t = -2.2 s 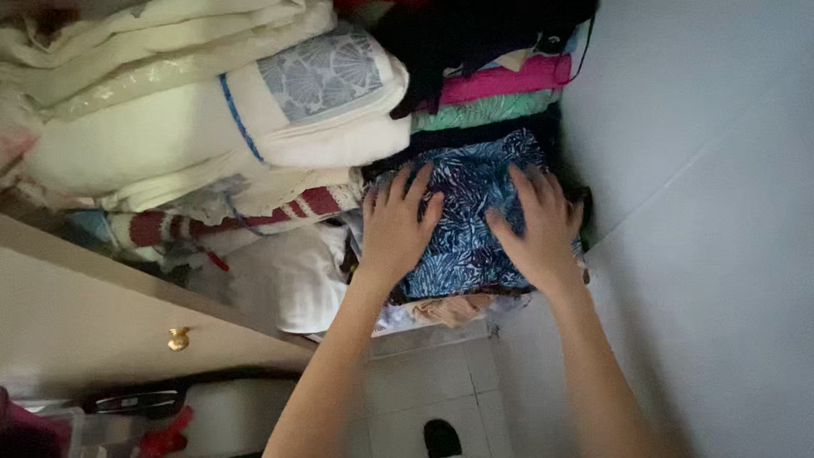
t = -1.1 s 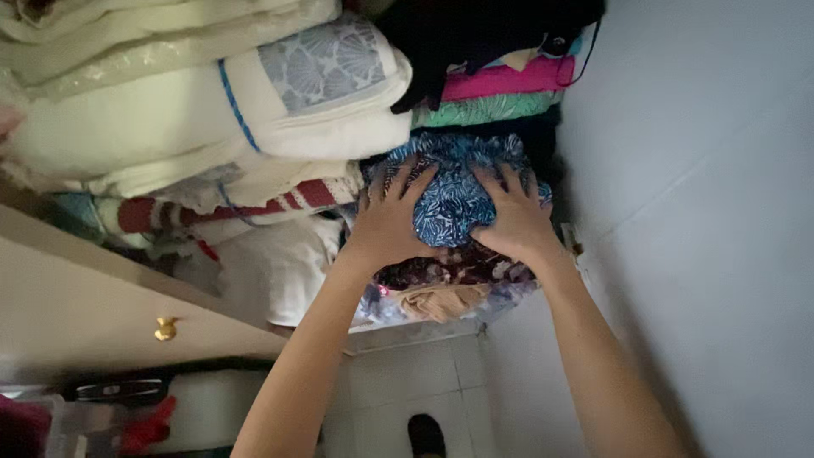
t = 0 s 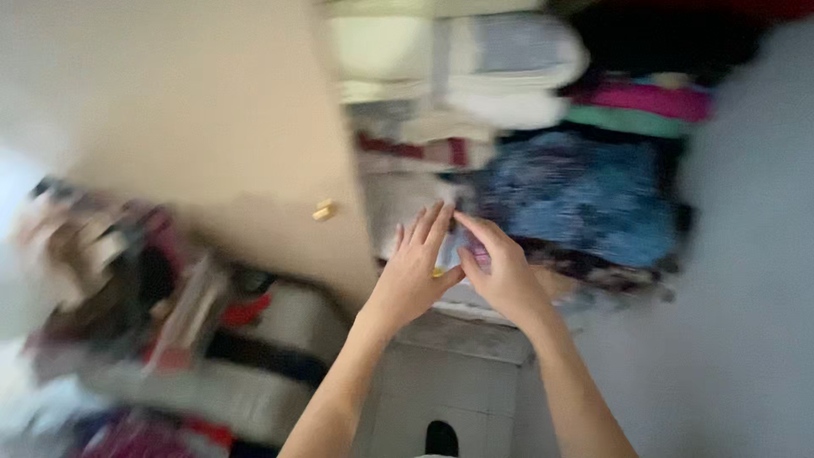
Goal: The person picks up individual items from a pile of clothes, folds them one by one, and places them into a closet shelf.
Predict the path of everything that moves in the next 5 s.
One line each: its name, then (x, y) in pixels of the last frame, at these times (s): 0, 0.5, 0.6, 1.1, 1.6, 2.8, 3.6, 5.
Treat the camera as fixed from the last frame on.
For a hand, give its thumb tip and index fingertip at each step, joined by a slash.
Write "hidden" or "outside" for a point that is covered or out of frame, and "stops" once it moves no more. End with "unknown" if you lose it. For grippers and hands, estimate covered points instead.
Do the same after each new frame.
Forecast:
clothes stack with pink patterned top: hidden outside outside outside outside outside (115, 452) (288, 416)
left hand: (466, 269)/(449, 204) outside/(158, 437) outside outside outside outside outside (205, 441)/(231, 396)
right hand: (460, 250)/(458, 213) (208, 436)/(193, 420) outside outside outside outside (145, 423)/(158, 401) (391, 384)/(385, 361)

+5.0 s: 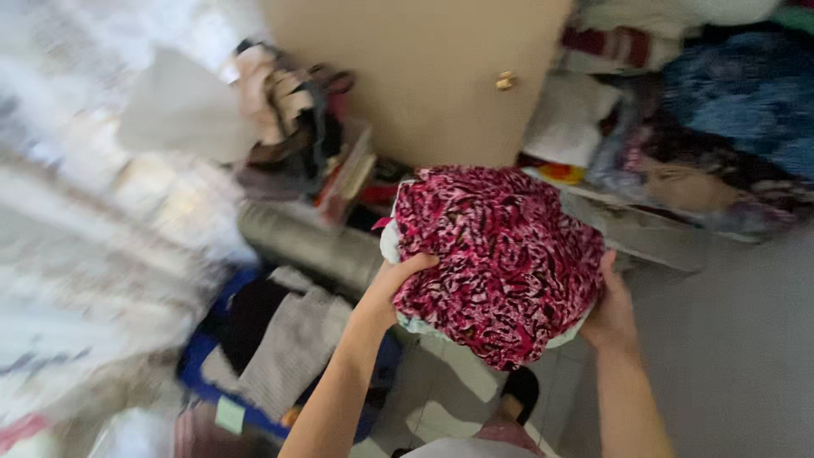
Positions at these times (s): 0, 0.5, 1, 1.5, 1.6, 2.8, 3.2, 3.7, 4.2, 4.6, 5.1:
clothes stack with pink patterned top: (496, 261) (734, 244) outside hidden outside outside outside outside hidden hidden hidden
left hand: (433, 258)/(437, 237) (681, 190)/(657, 170) outside unknown
right hand: (608, 252)/(572, 246) outside outside unknown

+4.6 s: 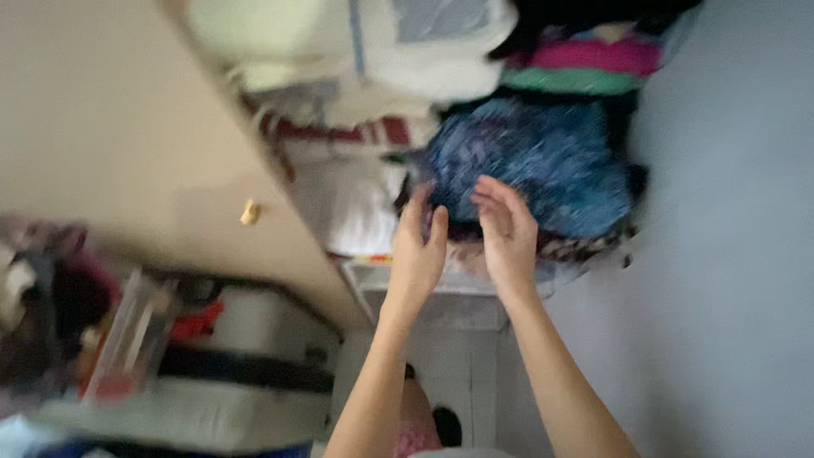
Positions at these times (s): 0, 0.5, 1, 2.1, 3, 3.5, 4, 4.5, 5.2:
left hand: (442, 208)/(428, 185) (212, 411)/(195, 387) outside outside outside outside outside outside outside
right hand: (485, 209)/(483, 182) (246, 390)/(231, 360) outside outside outside outside outside outside outside

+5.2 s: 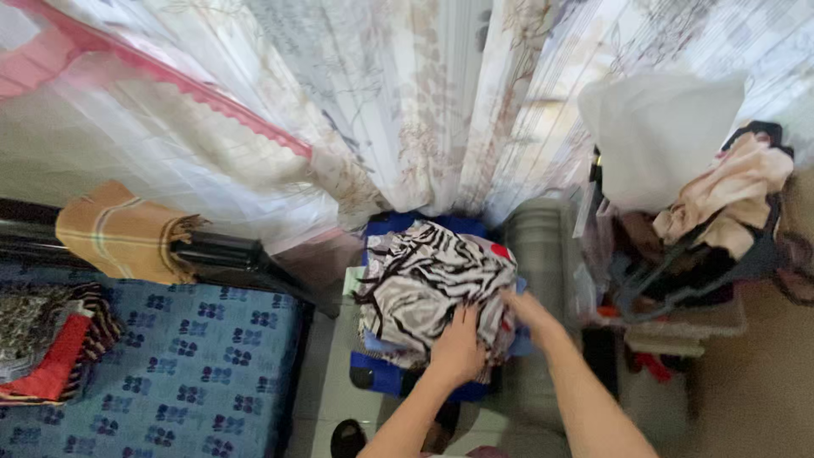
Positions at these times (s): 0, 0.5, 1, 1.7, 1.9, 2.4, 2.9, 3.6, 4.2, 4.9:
left hand: (481, 344)/(472, 303) (480, 308)/(473, 290) (493, 297)/(477, 271) (500, 353)/(494, 292) (482, 328)/(485, 292) (494, 313)/(493, 270) (458, 280)/(459, 292) (424, 271)/(418, 268) (471, 303)/(462, 261) (496, 330)/(467, 262)
right hand: (505, 284)/(504, 294) (508, 303)/(514, 300) (484, 276)/(483, 276) (499, 300)/(499, 297) (506, 304)/(512, 299) (507, 265)/(485, 264) (498, 291)/(495, 289) (520, 303)/(524, 302) (491, 278)/(483, 280) (492, 284)/(483, 281)

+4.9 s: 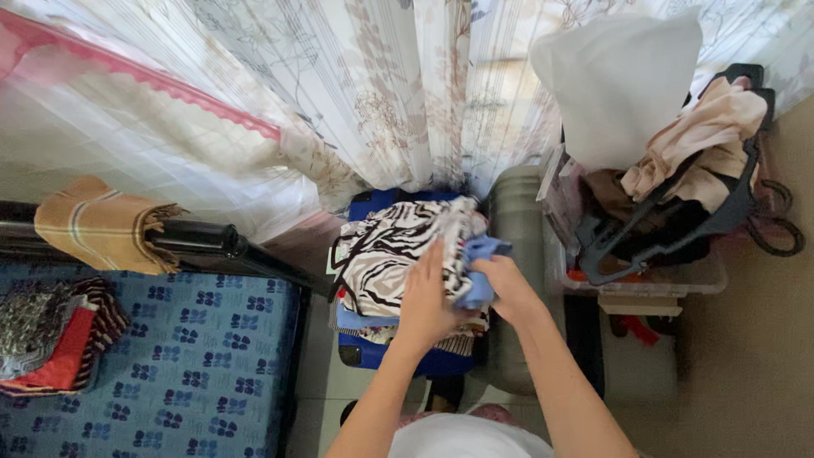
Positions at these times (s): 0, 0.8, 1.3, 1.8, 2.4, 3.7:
clothes stack with zebra-print top: (407, 261) (419, 259) (400, 256) (390, 339) outside outside
left hand: (473, 308)/(437, 240) (456, 308)/(451, 252) (337, 268)/(336, 250) (308, 276)/(349, 285) outside unknown
right hand: (471, 262)/(462, 260) (500, 231)/(459, 233) (432, 270)/(423, 258) (439, 385)/(444, 351) outside outside

